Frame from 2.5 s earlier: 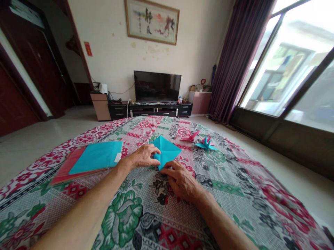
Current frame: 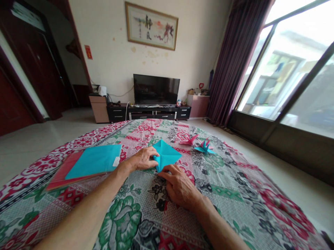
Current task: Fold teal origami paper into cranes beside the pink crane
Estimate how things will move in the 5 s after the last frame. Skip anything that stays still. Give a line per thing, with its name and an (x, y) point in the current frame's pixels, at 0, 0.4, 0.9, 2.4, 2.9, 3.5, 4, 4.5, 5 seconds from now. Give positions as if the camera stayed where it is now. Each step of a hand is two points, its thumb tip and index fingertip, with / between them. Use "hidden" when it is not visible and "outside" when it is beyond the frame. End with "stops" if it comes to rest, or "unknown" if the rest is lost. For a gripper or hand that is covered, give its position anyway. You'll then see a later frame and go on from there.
left hand: (156, 164)/(160, 158) (157, 163)/(159, 160) (157, 163)/(160, 158) (158, 165)/(160, 157) (158, 165)/(160, 155) (157, 163)/(159, 153) (155, 157)/(157, 151) stops
right hand: (168, 183)/(156, 175) (168, 182)/(156, 175) (168, 182)/(156, 175) (167, 183)/(156, 179) (168, 184)/(156, 179) (168, 184)/(157, 181) (168, 184)/(157, 180) (161, 171)/(155, 172) (159, 170)/(152, 170)

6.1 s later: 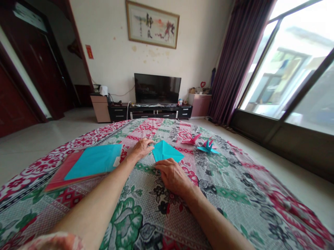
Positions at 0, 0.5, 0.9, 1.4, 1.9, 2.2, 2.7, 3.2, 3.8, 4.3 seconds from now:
left hand: (153, 147)/(154, 143) (151, 143)/(155, 142) (154, 149)/(159, 144) (149, 153)/(158, 142) (149, 153)/(156, 152) (146, 154)/(154, 155) (147, 154)/(154, 154) (151, 148)/(152, 149) (152, 145)/(149, 145) (150, 144)/(152, 143)
right hand: (161, 171)/(153, 170) (161, 171)/(153, 170) (169, 165)/(163, 158) (166, 169)/(159, 157) (165, 171)/(155, 162) (174, 164)/(171, 156) (174, 164)/(172, 159) (178, 161)/(176, 152) (177, 158)/(174, 150) (175, 159)/(172, 153)

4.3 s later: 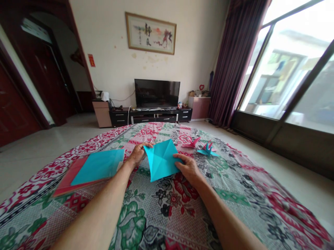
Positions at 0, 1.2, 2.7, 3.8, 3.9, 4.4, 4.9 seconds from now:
left hand: (151, 149)/(153, 147) (152, 139)/(152, 142) (154, 158)/(154, 146) (155, 169)/(155, 172) (155, 169)/(155, 172) (151, 168)/(150, 170) (154, 168)/(149, 170)
right hand: (176, 163)/(173, 157) (182, 163)/(175, 155) (170, 168)/(165, 166) (175, 165)/(173, 165) stops

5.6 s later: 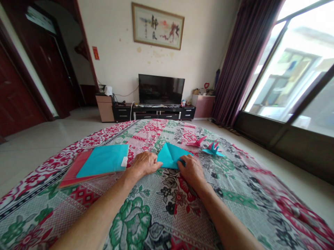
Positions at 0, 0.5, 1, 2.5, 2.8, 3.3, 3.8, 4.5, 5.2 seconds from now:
left hand: (160, 163)/(153, 167) (160, 164)/(153, 166) (160, 163)/(153, 166) (157, 163)/(149, 167) (157, 164)/(150, 167) (156, 164)/(150, 167) (153, 160)/(149, 166) (153, 162)/(147, 166) (154, 165)/(149, 167)
right hand: (179, 162)/(179, 163) (179, 162)/(179, 161) (178, 162)/(175, 162) (170, 163)/(173, 162) stops

